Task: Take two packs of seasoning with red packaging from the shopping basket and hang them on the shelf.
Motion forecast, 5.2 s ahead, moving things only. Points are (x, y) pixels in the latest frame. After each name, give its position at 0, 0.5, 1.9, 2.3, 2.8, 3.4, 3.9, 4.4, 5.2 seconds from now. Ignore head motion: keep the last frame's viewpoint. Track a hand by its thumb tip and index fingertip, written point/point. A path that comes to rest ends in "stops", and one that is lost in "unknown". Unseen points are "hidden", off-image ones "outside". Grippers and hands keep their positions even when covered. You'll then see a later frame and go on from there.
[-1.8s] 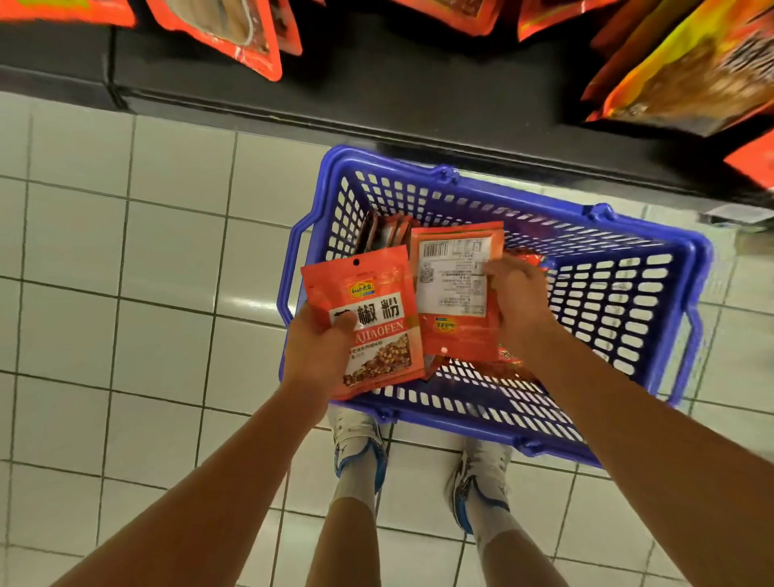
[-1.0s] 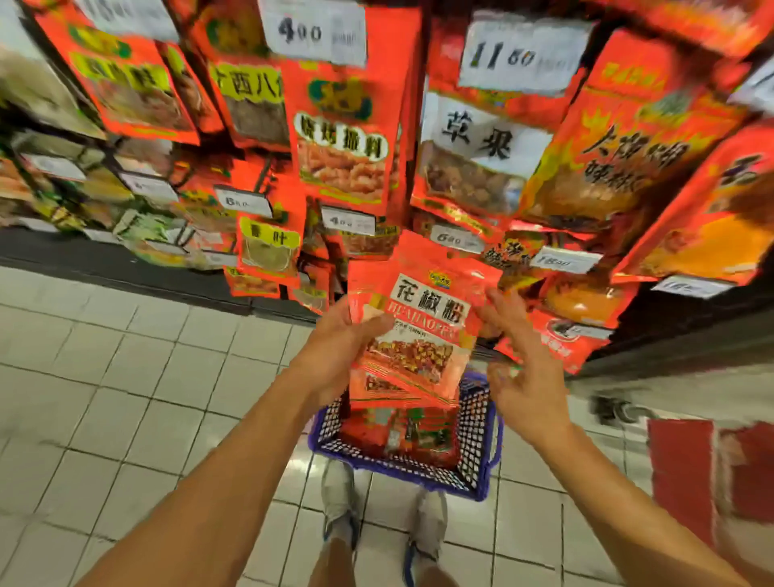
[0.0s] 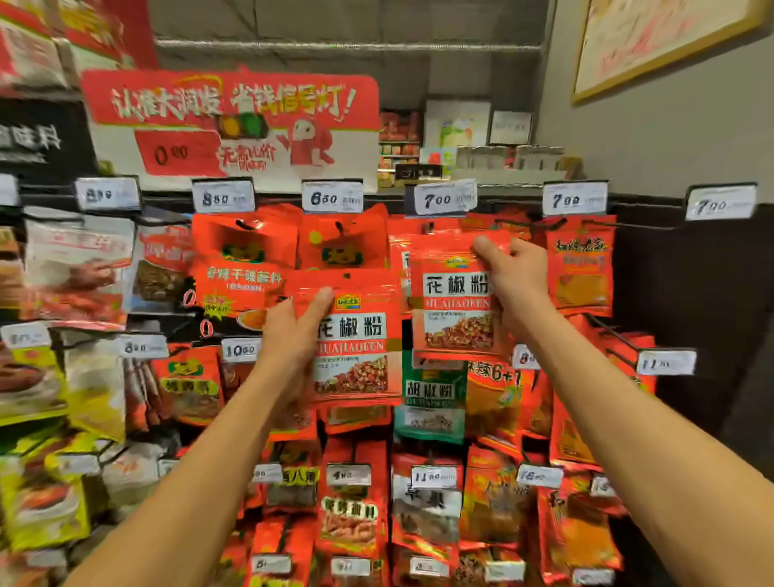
red Sichuan pepper powder packet: (457, 297) (444, 276) hidden hidden hidden hidden hidden hidden hidden
red Sichuan pepper powder packet: (348, 336) (390, 310) (425, 276) (427, 267) stops
left hand: (329, 288)/(337, 296) (374, 265)/(374, 273) (406, 226)/(401, 243) (405, 250)/(407, 244) (359, 402)/(371, 407) outside outside outside outside
right hand: (473, 240)/(477, 257) (443, 227)/(443, 237) (440, 223)/(441, 238) (454, 226)/(449, 240) (468, 406)/(464, 413) outside outside outside outside

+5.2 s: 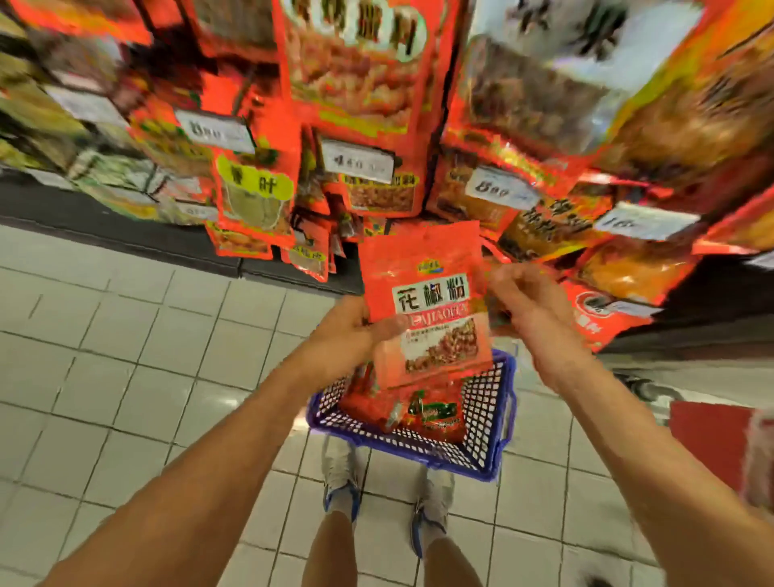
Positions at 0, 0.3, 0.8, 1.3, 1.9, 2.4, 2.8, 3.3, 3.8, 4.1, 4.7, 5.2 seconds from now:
red Sichuan pepper powder packet: (428, 304) (673, 94) hidden hidden hidden hidden hidden hidden hidden hidden hidden hidden

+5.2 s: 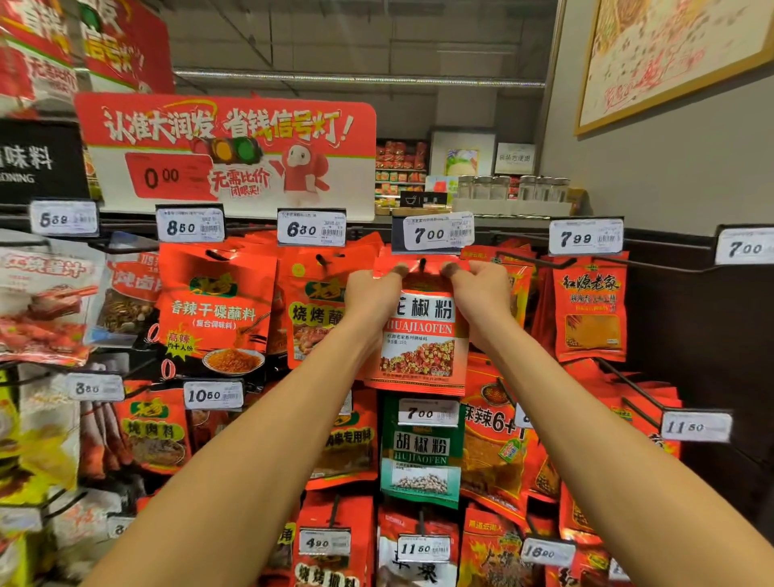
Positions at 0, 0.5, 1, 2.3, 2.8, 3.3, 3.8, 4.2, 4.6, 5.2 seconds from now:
red Sichuan pepper powder packet: (418, 324) (417, 309) stops
red Sichuan pepper powder packet: hidden hidden hidden hidden hidden hidden outside outside outside (439, 365)
red Sichuan pepper powder packet: hidden hidden hidden hidden hidden hidden outside outside outside (321, 382)
left hand: (403, 267)/(402, 280) (406, 274)/(390, 288) (357, 360)/(368, 368) outside outside outside outside outside (322, 580)/(336, 581) (306, 349)/(307, 345)
right hand: (444, 264)/(441, 281) (436, 256)/(438, 268) (459, 373)/(454, 382) outside outside outside outside outside (378, 552)/(374, 564) (457, 300)/(463, 313)

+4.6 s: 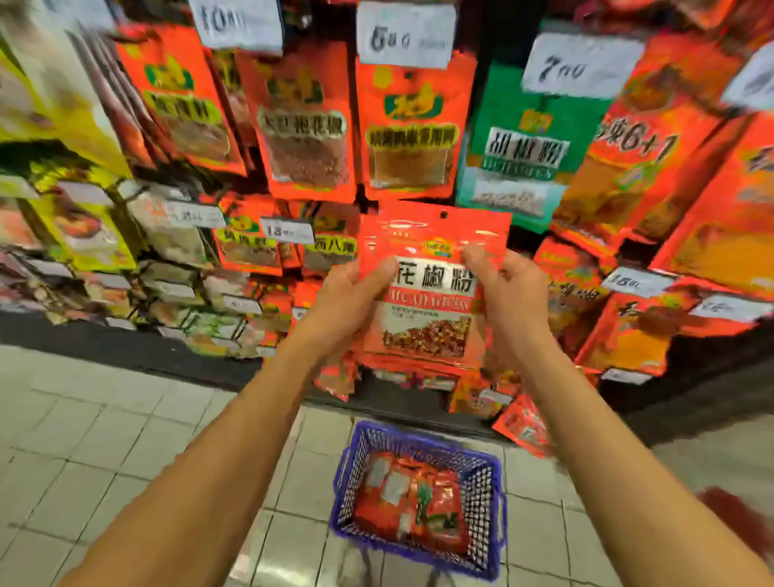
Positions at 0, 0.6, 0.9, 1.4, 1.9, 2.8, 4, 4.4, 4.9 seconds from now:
red Sichuan pepper powder packet: (429, 290) outside outside outside outside hidden hidden hidden hidden
red Sichuan pepper powder packet: (377, 354) outside outside outside outside outside outside stops
left hand: (397, 267)/(410, 271) outside outside outside outside outside (391, 216)/(402, 221) (353, 426)/(359, 428) (360, 497)/(363, 497)
right hand: (463, 249)/(453, 262) outside outside outside outside outside (535, 236)/(526, 242) (442, 443)/(434, 444) (401, 496)/(389, 473)

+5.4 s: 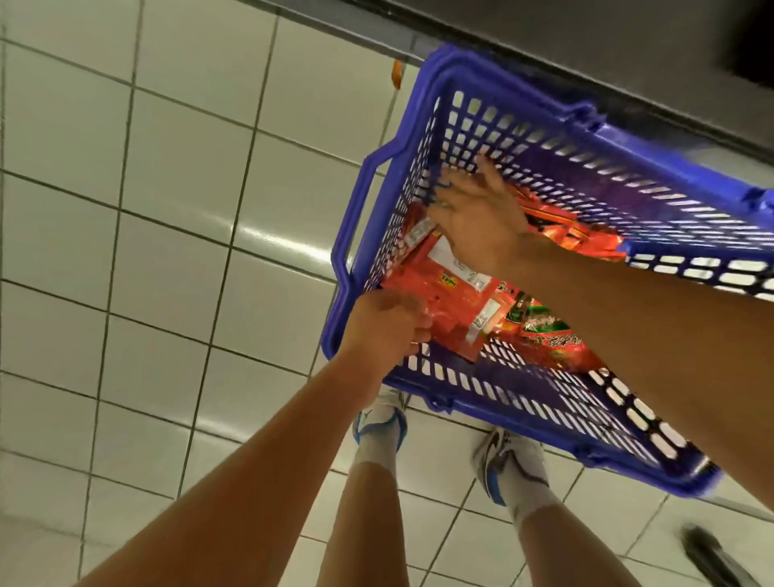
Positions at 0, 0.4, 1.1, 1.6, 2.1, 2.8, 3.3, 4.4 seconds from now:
left hand: (419, 306)/(432, 314) (501, 261)/(519, 230) unknown
right hand: (454, 233)/(434, 211) (613, 229)/(598, 210) unknown

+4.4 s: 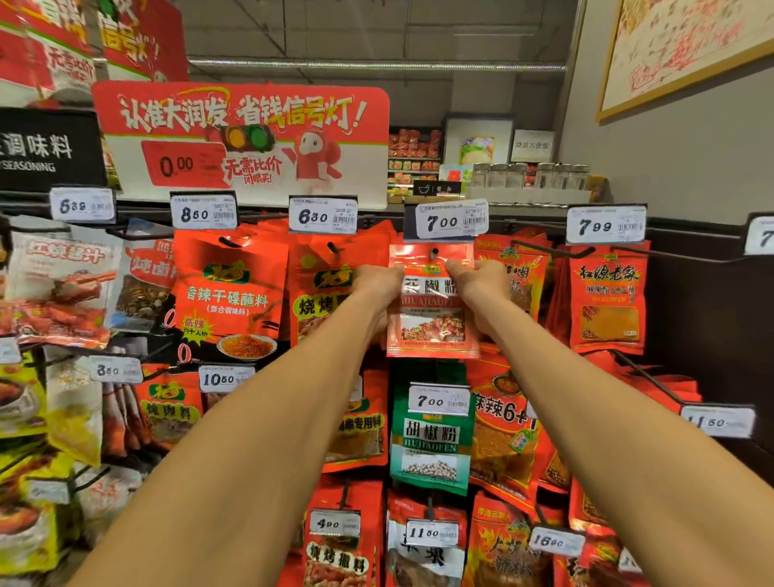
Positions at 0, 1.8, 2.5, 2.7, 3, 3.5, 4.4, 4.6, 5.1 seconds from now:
red Sichuan pepper powder packet: hidden hidden outside outside outside (485, 454) (450, 302) (449, 302) hidden
red Sichuan pepper powder packet: hidden hidden outside outside outside (384, 480) (387, 348) (390, 346) (438, 318)
left hand: (405, 273)/(408, 275) outside outside outside outside (360, 422)/(374, 431) (366, 283)/(375, 295) (372, 283)/(379, 293) (422, 260)/(424, 271)
right hand: (449, 257)/(449, 274) outside outside outside outside (498, 386)/(490, 386) (449, 254)/(446, 267) (445, 251)/(448, 271) (470, 251)/(467, 264)

